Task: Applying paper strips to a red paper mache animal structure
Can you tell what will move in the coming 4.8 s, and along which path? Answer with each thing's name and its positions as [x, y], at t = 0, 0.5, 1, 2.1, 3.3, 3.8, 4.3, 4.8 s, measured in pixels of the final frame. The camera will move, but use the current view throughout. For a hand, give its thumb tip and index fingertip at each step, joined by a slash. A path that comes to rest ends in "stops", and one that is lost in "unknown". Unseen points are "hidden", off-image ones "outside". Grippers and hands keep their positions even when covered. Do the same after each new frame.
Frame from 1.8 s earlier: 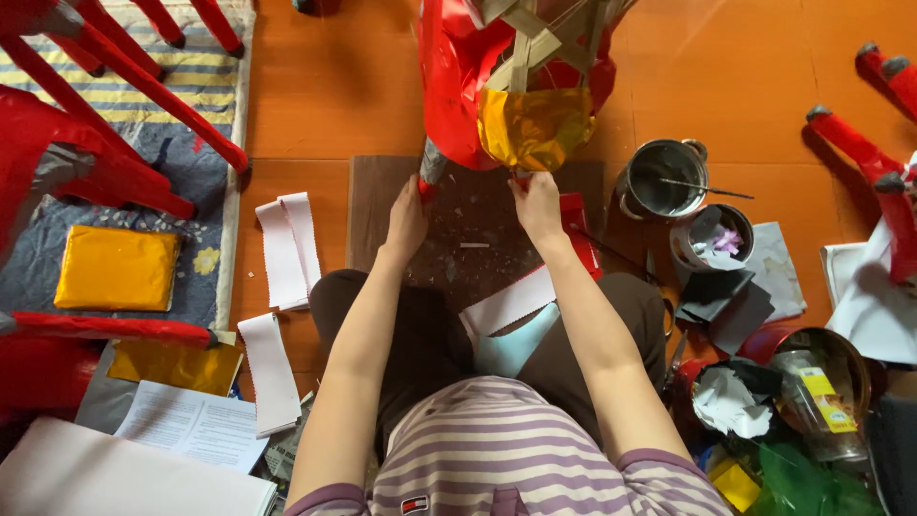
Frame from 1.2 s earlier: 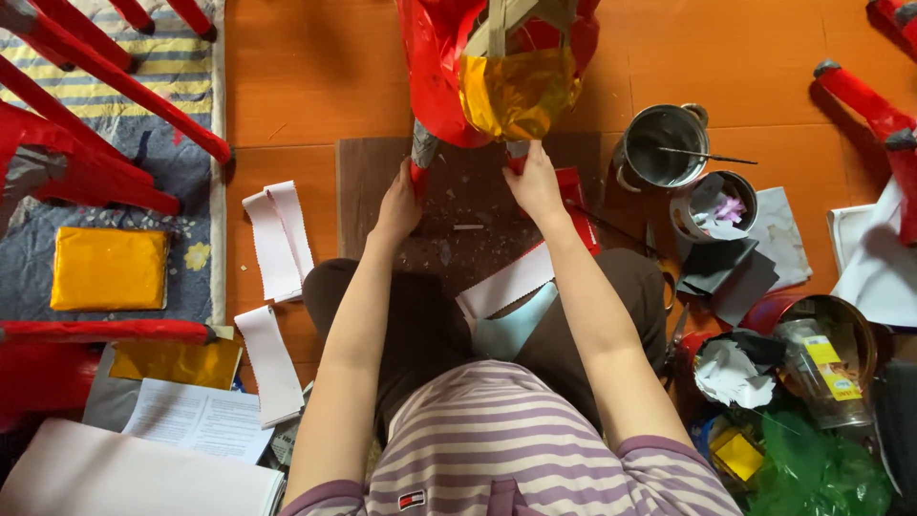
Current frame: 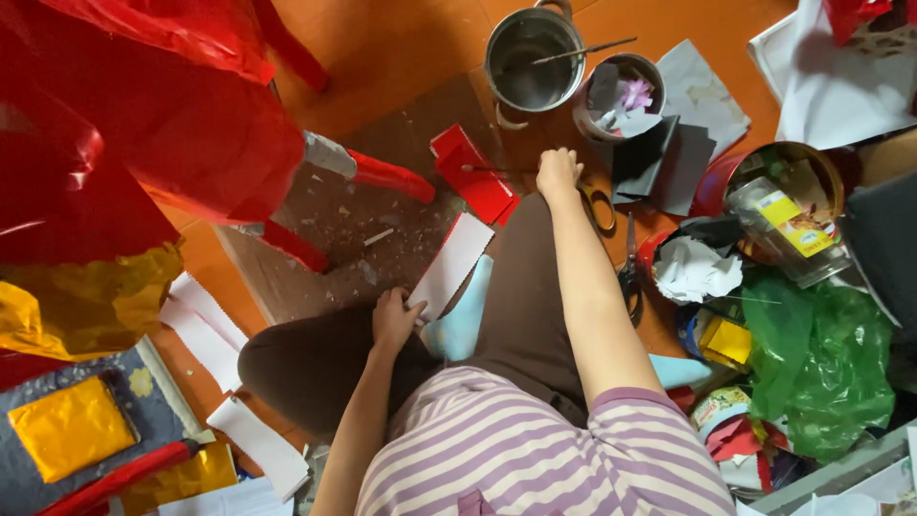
thin glue brush with pale tip: [509, 169] [524, 103] [472, 196] [412, 327] [547, 150] stops
red paper strip with white back: [450, 267] [436, 275] [358, 300] [351, 288] [341, 369] outside hidden outside
left hand: [425, 302]/[406, 295] [402, 300]/[402, 290] [369, 300]/[363, 292] [393, 300]/[397, 292] [358, 304]/[385, 300] [233, 394]/[233, 394] unknown
right hand: [545, 169]/[540, 167] [548, 146]/[546, 131] [482, 223]/[474, 212] [452, 345]/[440, 330] [379, 325]/[362, 323] [286, 433]/[283, 415] unknown

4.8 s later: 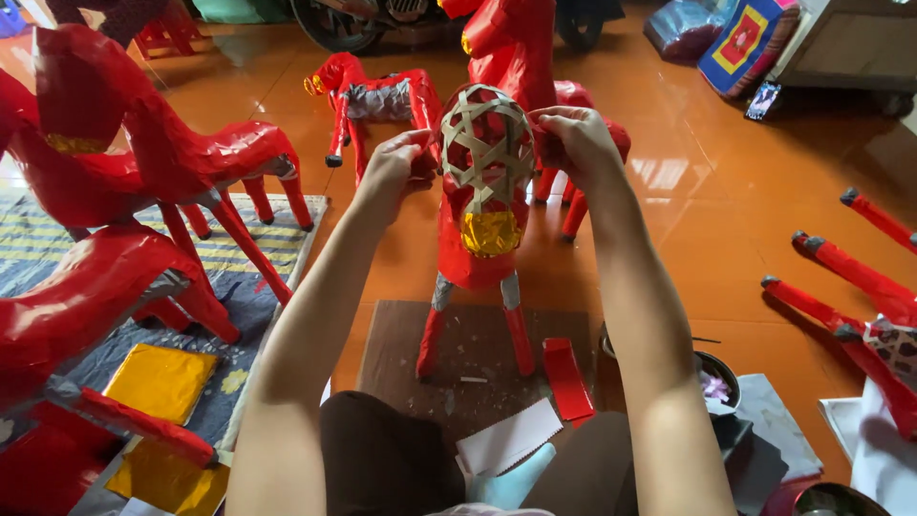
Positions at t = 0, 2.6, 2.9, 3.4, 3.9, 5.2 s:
red paper mache horse with woven bamboo head and gold muzzle: [483, 215] [491, 227] [494, 236] [508, 255] [474, 250] [517, 266]
left hand: [418, 147]/[430, 133] [452, 328]/[431, 290] [448, 333]/[444, 304] [449, 335]/[449, 304] [437, 326]/[435, 301] [414, 392]/[412, 374]

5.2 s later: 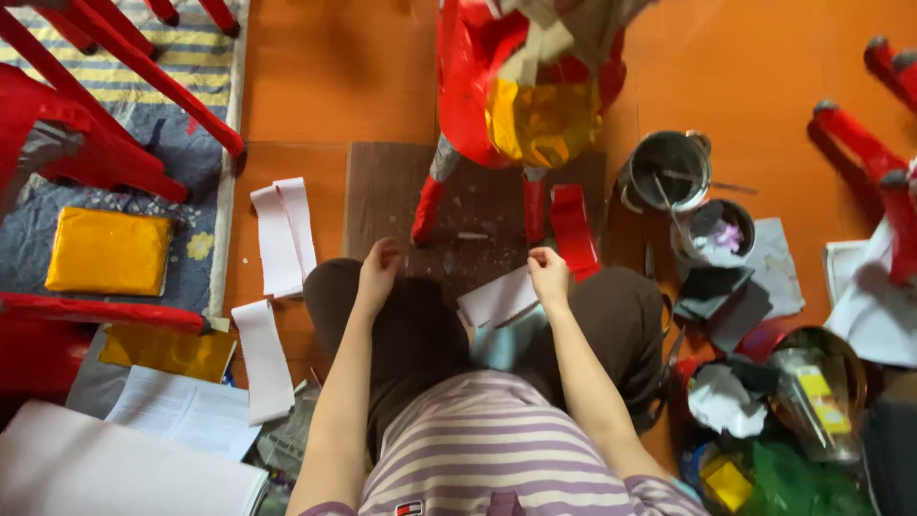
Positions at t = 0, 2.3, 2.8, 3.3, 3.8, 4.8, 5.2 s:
red paper mache horse with woven bamboo head and gold muzzle: [523, 93] hidden hidden hidden [456, 44] [475, 79] [459, 86]
left hand: [401, 257]/[396, 236] [343, 232]/[306, 209] [357, 204]/[332, 195] [381, 223]/[384, 204] [407, 206]/[391, 187] [392, 249]/[380, 237] [484, 205]/[476, 182]

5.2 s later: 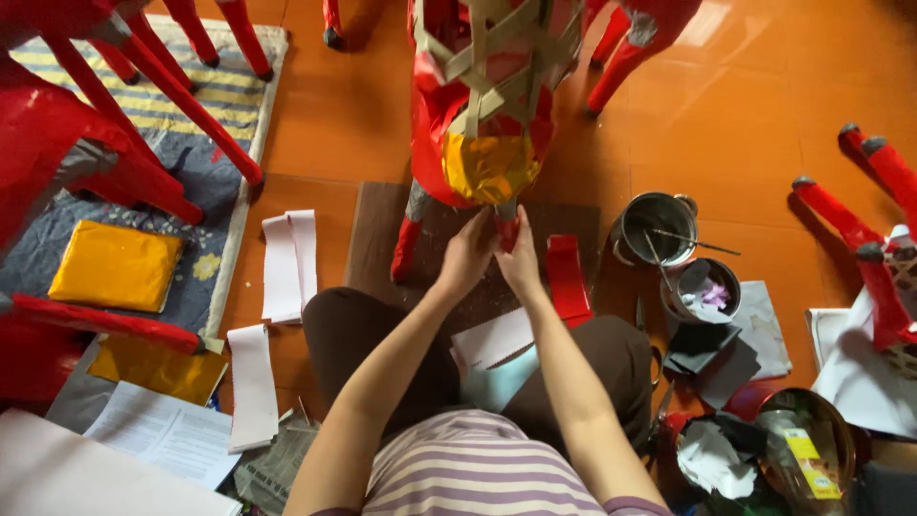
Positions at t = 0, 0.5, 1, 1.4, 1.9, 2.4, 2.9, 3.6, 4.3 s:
red paper mache horse with woven bamboo head and gold muzzle: [480, 129] [459, 114] [432, 116] [429, 113] [452, 109] [458, 112] [453, 105] stops
thin glue brush with pale tip: [662, 269] [656, 249] [645, 256] [636, 246] [579, 234] [600, 207] [591, 192] [659, 213] [619, 249]
left hand: [497, 234]/[490, 213] [515, 201]/[496, 214] [514, 201]/[497, 199] [514, 200]/[497, 200] [541, 201]/[527, 199] [532, 200]/[526, 197] [524, 203]/[519, 191] [526, 202]/[520, 194] [513, 180]/[538, 157]
right hand: [494, 248]/[524, 204] [641, 267]/[660, 254] [633, 283]/[642, 275] [635, 285]/[628, 273] [574, 269]/[571, 254] [579, 246]/[583, 231] [565, 235]/[567, 220] [638, 261]/[638, 248] [604, 285]/[602, 277]

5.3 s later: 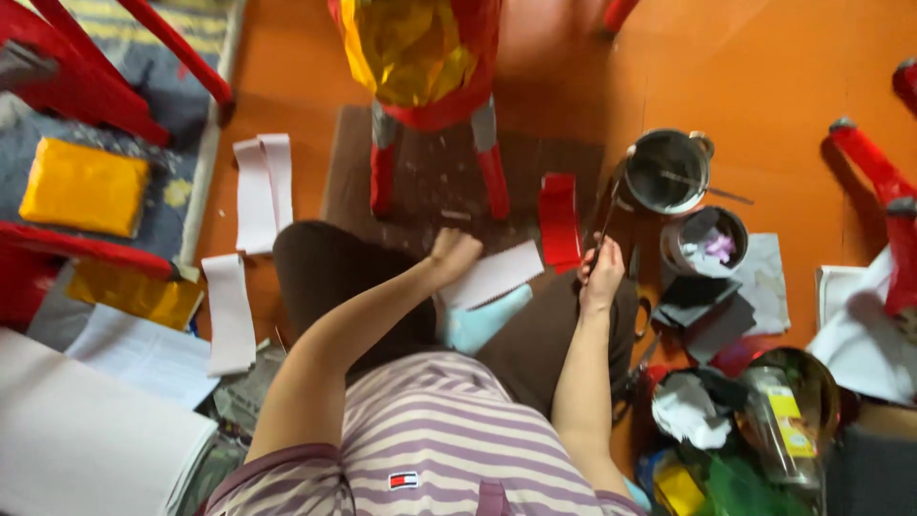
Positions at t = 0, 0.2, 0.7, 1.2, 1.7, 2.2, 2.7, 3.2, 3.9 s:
thin glue brush with pale tip: [610, 205] [621, 215] [613, 222] [484, 295] [439, 213] [449, 285] [446, 305] [424, 198] [527, 223]
red paper strip with white back: [494, 275] [492, 272] [491, 272] [431, 242] [425, 226] [422, 225] [424, 224] [419, 222] [422, 213]
left hand: [475, 251]/[474, 252] [455, 277]/[448, 263] [454, 278]/[450, 279] [419, 247]/[416, 247] [428, 252]/[423, 251] [430, 261]/[431, 261] [424, 253]/[420, 258] [421, 248]/[415, 247] [416, 248]/[417, 246]
right hand: [607, 241]/[599, 234] [596, 260]/[598, 251] [593, 260]/[591, 252] [520, 284]/[512, 278] [467, 238]/[458, 225] [464, 309]/[456, 292] [467, 336]/[463, 325] [444, 230]/[436, 216] [536, 266]/[535, 248]

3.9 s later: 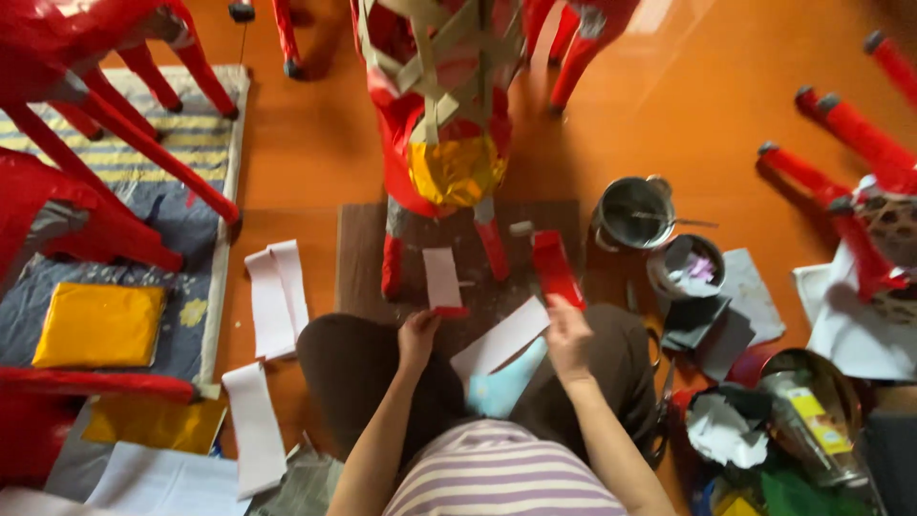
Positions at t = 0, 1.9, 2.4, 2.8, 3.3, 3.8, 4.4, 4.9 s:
red paper mache horse with woven bamboo head and gold muzzle: [444, 136] [444, 136] [444, 136] [444, 136] [444, 136] [429, 118] [406, 116] [435, 121]
thin glue brush with pale tip: [540, 272] hidden hidden hidden [678, 298] stops
red paper strip with white back: [443, 281] outside outside [324, 38] hidden hidden hidden hidden
left hand: [438, 316]/[439, 314] outside/[248, 9] [262, 21]/[297, 13] [322, 32]/[355, 5] [312, 26]/outside [322, 50]/[362, 6] [352, 59]/[372, 43] [392, 203]/[389, 186]

